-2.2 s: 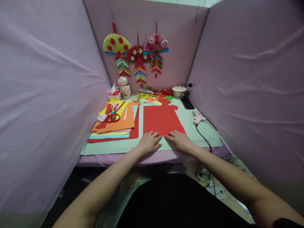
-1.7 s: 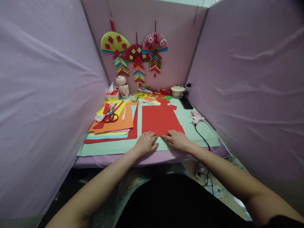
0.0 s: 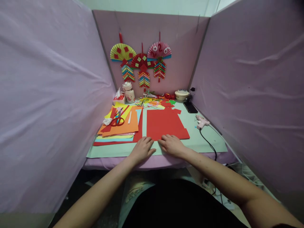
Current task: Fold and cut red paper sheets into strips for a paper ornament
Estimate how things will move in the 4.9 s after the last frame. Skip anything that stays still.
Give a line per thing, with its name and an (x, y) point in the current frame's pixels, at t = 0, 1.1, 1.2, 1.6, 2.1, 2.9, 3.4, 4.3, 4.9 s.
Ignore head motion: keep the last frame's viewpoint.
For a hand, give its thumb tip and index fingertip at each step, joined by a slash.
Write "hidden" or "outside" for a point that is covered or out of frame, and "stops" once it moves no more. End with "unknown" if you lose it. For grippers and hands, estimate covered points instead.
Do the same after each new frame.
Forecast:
left hand: (156, 149)/(155, 142) (151, 150)/(152, 142) (151, 150)/(153, 142) (151, 149)/(152, 142) (151, 148)/(152, 141) (168, 143)/(170, 141) (170, 143)/(173, 142) (173, 142)/(175, 142) (172, 142)/(178, 141)
right hand: (161, 146)/(160, 143) (155, 147)/(153, 144) (155, 147)/(154, 144) (166, 145)/(166, 143) (185, 141)/(185, 141) (179, 142)/(174, 141) (179, 142)/(173, 142) (187, 140)/(180, 140) (188, 141)/(181, 141)

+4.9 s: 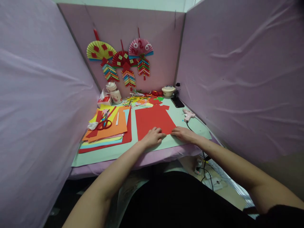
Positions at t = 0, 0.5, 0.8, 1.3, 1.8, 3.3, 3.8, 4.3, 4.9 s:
large red paper sheet: (154, 122) (155, 122) (155, 122) (154, 122) (155, 122) (153, 122) (152, 117) (146, 114) (152, 111)
left hand: (161, 138)/(167, 136) (161, 139)/(167, 136) (161, 138)/(166, 136) (165, 138)/(165, 140) (150, 141)/(153, 143) (149, 144)/(147, 133) (146, 130)/(149, 128) (144, 122)/(145, 122) (130, 113)/(133, 112)
right hand: (175, 135)/(169, 136) (183, 133)/(177, 135) (184, 132)/(179, 131) (172, 137)/(168, 136) (172, 138)/(168, 136) (168, 135)/(164, 128) (164, 128)/(162, 125) (158, 118)/(157, 120) (169, 98)/(169, 98)

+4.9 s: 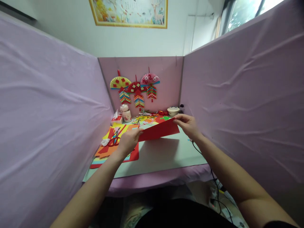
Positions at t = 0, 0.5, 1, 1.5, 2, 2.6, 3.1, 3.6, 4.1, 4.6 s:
large red paper sheet: (159, 130) (158, 130) (175, 169) (171, 166) (163, 147) (160, 141) (162, 145) stops
left hand: (141, 131)/(143, 130) (129, 131)/(127, 131) (152, 148)/(152, 137) (157, 148)/(154, 140) (147, 129)/(149, 129) (143, 155)/(148, 155) (172, 171)/(168, 154) (172, 163)/(167, 150) (153, 161)/(159, 148) (157, 164)/(165, 152)
right hand: (173, 120)/(173, 119) (190, 111)/(189, 112) (187, 134)/(187, 134) (185, 140)/(186, 140) (191, 128)/(191, 125) (188, 155)/(184, 154) (194, 157)/(190, 154) (183, 156)/(183, 151) (182, 151)/(181, 150) (173, 158)/(172, 151)

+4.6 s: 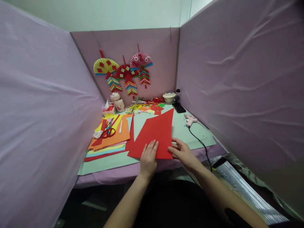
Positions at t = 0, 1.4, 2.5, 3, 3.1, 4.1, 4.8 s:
large red paper sheet: (155, 136) (155, 130) (151, 129) (148, 126) (148, 127) (148, 129) (149, 131)
left hand: (152, 153)/(159, 141) (160, 153)/(152, 140) (155, 143)/(156, 141) (152, 135)/(152, 135) (151, 134)/(152, 135) (139, 136)/(138, 138) (128, 145)/(133, 142)
right hand: (168, 147)/(167, 140) (162, 152)/(164, 136) (161, 142)/(159, 142) (155, 134)/(153, 136) (155, 134)/(153, 135) (163, 131)/(169, 132) (176, 133)/(176, 135)

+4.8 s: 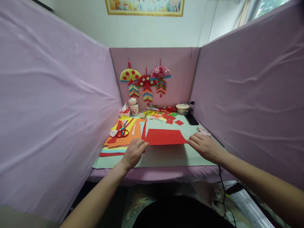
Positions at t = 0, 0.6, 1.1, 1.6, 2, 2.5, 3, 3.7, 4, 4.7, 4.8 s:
large red paper sheet: (164, 137) (168, 138) (168, 141) (170, 152) (169, 154) (169, 147) (171, 128) (176, 166) (175, 166) (171, 128) (171, 129)
left hand: (144, 146)/(149, 145) (142, 146)/(146, 145) (143, 150)/(141, 148) (157, 170)/(157, 164) (157, 173)/(158, 168) (154, 172)/(156, 164) (156, 155)/(157, 151) (152, 150)/(158, 146) (153, 156)/(158, 147) (155, 135)/(153, 142) (155, 134)/(153, 141)
right hand: (191, 143)/(190, 145) (197, 146)/(196, 148) (199, 155)/(196, 156) (203, 170)/(202, 168) (196, 170)/(193, 168) (198, 167)/(195, 164) (192, 153)/(190, 149) (188, 151)/(183, 144) (189, 154)/(183, 144) (187, 136)/(189, 143) (188, 136)/(189, 142)

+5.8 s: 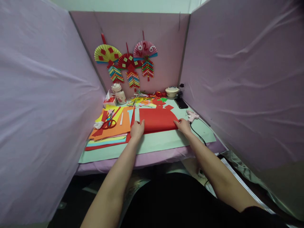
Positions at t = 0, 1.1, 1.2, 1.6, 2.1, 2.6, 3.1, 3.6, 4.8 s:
left hand: (143, 120)/(139, 123) (167, 132)/(162, 123) (166, 132)/(161, 123) (166, 132)/(161, 124) (165, 132)/(160, 124) (166, 132)/(160, 125) (166, 132)/(160, 125) (165, 132)/(158, 123) (144, 130)/(141, 134)

